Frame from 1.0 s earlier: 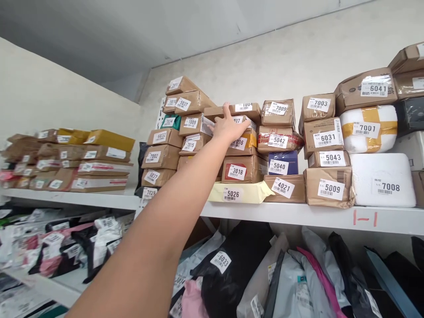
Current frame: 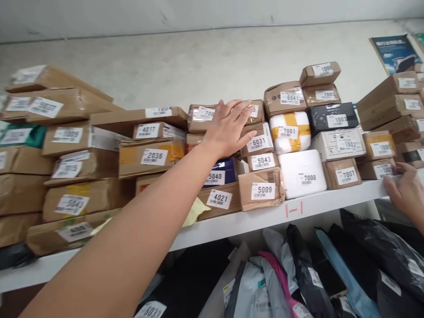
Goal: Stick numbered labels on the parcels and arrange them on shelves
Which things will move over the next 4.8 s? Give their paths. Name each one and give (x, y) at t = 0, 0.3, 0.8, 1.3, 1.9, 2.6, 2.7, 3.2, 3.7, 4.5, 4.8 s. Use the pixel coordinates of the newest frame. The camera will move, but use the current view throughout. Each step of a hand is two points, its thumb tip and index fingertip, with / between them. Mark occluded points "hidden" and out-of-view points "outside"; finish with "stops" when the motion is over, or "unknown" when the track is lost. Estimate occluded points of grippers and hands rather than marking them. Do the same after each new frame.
brown box with black stripe labeled 1010: (411, 155) (411, 155) (411, 155) (411, 155) (408, 145) (392, 150) stops
brown box labeled 1011: (412, 127) (412, 127) (412, 127) (409, 118) (408, 119) (392, 122) (391, 123) (395, 122) stops
brown box labeled 1012: (405, 105) (405, 105) (405, 105) (405, 105) (406, 97) (388, 101) (386, 101) (389, 100) (389, 100) (374, 98) (379, 97)
brown box labeled 1013: (401, 85) (401, 85) (401, 85) (401, 85) (404, 78) (390, 81) (388, 80) (395, 78) (395, 78) (369, 80) (374, 78)
yellow-taped box labeled 1016: hidden outside outside outside outside (422, 102) stops
small brown box labeled 1017: hidden outside outside outside outside (414, 87) (411, 87) stops
flat brown box labeled 1018: hidden outside outside outside outside (406, 76) (403, 76) stops
flat brown box labeled 1019: hidden outside outside outside outside (408, 67) (404, 68) stops
left hand: (254, 130)/(253, 108) (283, 115)/(273, 105) outside (413, 127)/(403, 104) (411, 130)/(398, 110) (393, 134)/(381, 113) (392, 135)/(380, 113) (401, 115)/(380, 111) (393, 115)/(374, 111) (396, 96)/(363, 91) (397, 102)/(354, 90)
right hand: (383, 175)/(394, 162) (382, 176)/(391, 161) outside outside outside (420, 113)/(411, 119) (418, 114)/(411, 120) outside/(407, 122) (409, 89)/(399, 97) (399, 93)/(390, 101) (403, 92)/(394, 99)

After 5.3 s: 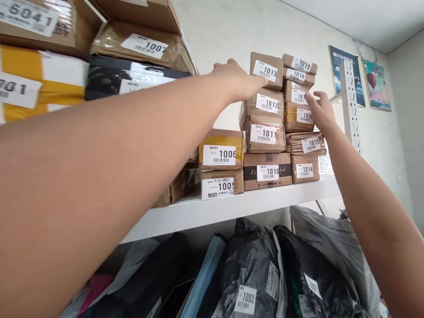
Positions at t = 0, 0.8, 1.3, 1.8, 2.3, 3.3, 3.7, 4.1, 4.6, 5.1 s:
brown box labeled 1012: (266, 103) (250, 111) (247, 110) (243, 105) (225, 101) (228, 108) (224, 110) (230, 111) stops
brown box labeled 1013: (266, 72) (262, 72) (258, 68) (253, 56) (223, 38) (230, 58) (225, 64) (201, 57) (209, 60) (224, 65)
left hand: (269, 83)/(231, 70) (154, 120)/(166, 113) (214, 170)/(224, 141) (217, 170)/(228, 139) (169, 167)/(187, 167) (201, 171)/(208, 140) (207, 171)/(212, 148) (201, 164)/(209, 150) (212, 127)/(212, 108) unknown
right hand: (305, 93)/(309, 93) (245, 94)/(273, 78) (244, 92)/(277, 70) (241, 77)/(271, 59) (199, 61)/(238, 51) (209, 84)/(243, 64) (200, 91)/(248, 74) (215, 61)/(245, 54) (292, 71)/(299, 78) (297, 122)/(318, 116)

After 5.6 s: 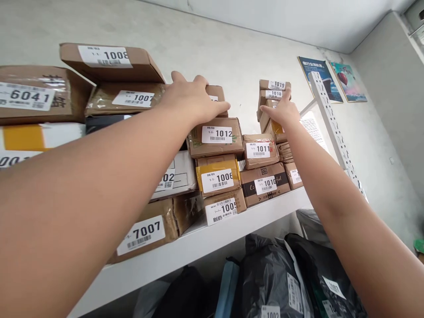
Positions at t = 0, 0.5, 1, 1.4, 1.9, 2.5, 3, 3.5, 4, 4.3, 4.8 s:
brown box labeled 1013: (215, 99) (215, 100) (213, 100) (214, 102) (216, 102) hidden hidden hidden (220, 116) stops
small brown box labeled 1017: (268, 111) (257, 111) (247, 114) (250, 120) (255, 120) (256, 119) (256, 122) stops
flat brown box labeled 1018: (273, 95) (258, 89) (246, 92) (248, 100) (252, 102) (258, 100) (262, 103) (252, 102) (248, 102) (247, 105) (246, 107)
flat brown box labeled 1019: (274, 85) (259, 78) (249, 80) (250, 89) (254, 90) (260, 89) (263, 92) (251, 91) (249, 90) (246, 94) (247, 95)
left hand: (231, 103)/(203, 86) (236, 106)/(204, 87) (239, 106)/(209, 82) (240, 109)/(211, 73) (242, 106)/(212, 78) (245, 103)/(228, 71) (257, 109)/(265, 87) (250, 110)/(246, 87) (245, 108)/(242, 87) (242, 112)/(243, 87) (238, 100)/(237, 82)
right hand: (264, 110)/(286, 90) (253, 102)/(270, 79) (240, 106)/(258, 86) (243, 116)/(263, 92) (246, 121)/(269, 95) (249, 123)/(270, 93) (259, 127)/(264, 95) (248, 123)/(256, 105) (250, 120)/(257, 103) (251, 119)/(258, 102) (250, 113)/(258, 102)

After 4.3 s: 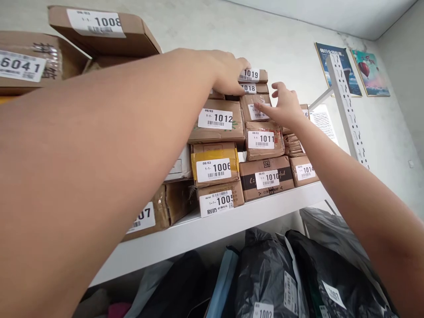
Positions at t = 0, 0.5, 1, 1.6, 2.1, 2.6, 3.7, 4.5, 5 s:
crumpled cardboard parcel labeled 1015: (293, 145) (293, 145) (293, 145) (293, 145) (293, 145) (293, 145) (305, 144) stops
left hand: (247, 96)/(250, 68) (243, 81)/(244, 62) (238, 98)/(246, 72) (238, 99)/(243, 80) (238, 98)/(240, 77) (243, 98)/(239, 61) (221, 62)/(208, 38) (234, 87)/(234, 67) (239, 92)/(244, 64)
right hand: (256, 106)/(266, 87) (256, 99)/(266, 87) (261, 94)/(267, 78) (260, 95)/(263, 78) (261, 98)/(262, 75) (260, 98)/(261, 74) (324, 111)/(302, 128) unknown

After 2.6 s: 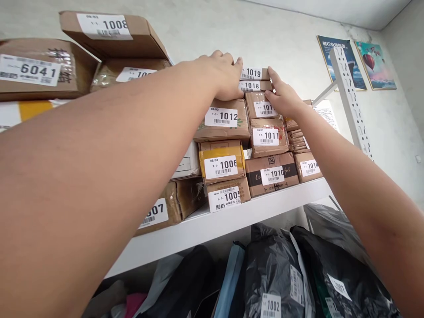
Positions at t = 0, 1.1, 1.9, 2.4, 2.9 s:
crumpled cardboard parcel labeled 1015: (298, 140) (308, 140) stops
left hand: (246, 95)/(241, 58) (224, 59)/(210, 35) (237, 85)/(237, 64) (242, 89)/(247, 60) (239, 92)/(236, 65)
right hand: (263, 95)/(263, 71) (327, 107)/(305, 125) unknown

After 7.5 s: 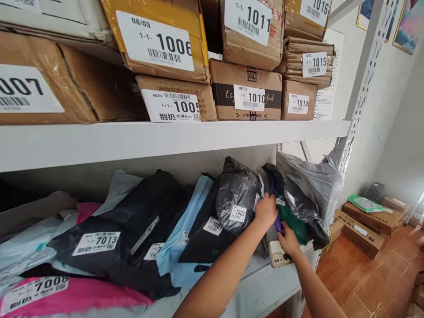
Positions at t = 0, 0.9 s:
dark green mailer bag: (293, 221) (284, 214)
left hand: (272, 208)/(274, 203) (270, 217)/(273, 213)
right hand: (279, 234)/(277, 226) (282, 224)/(286, 219)

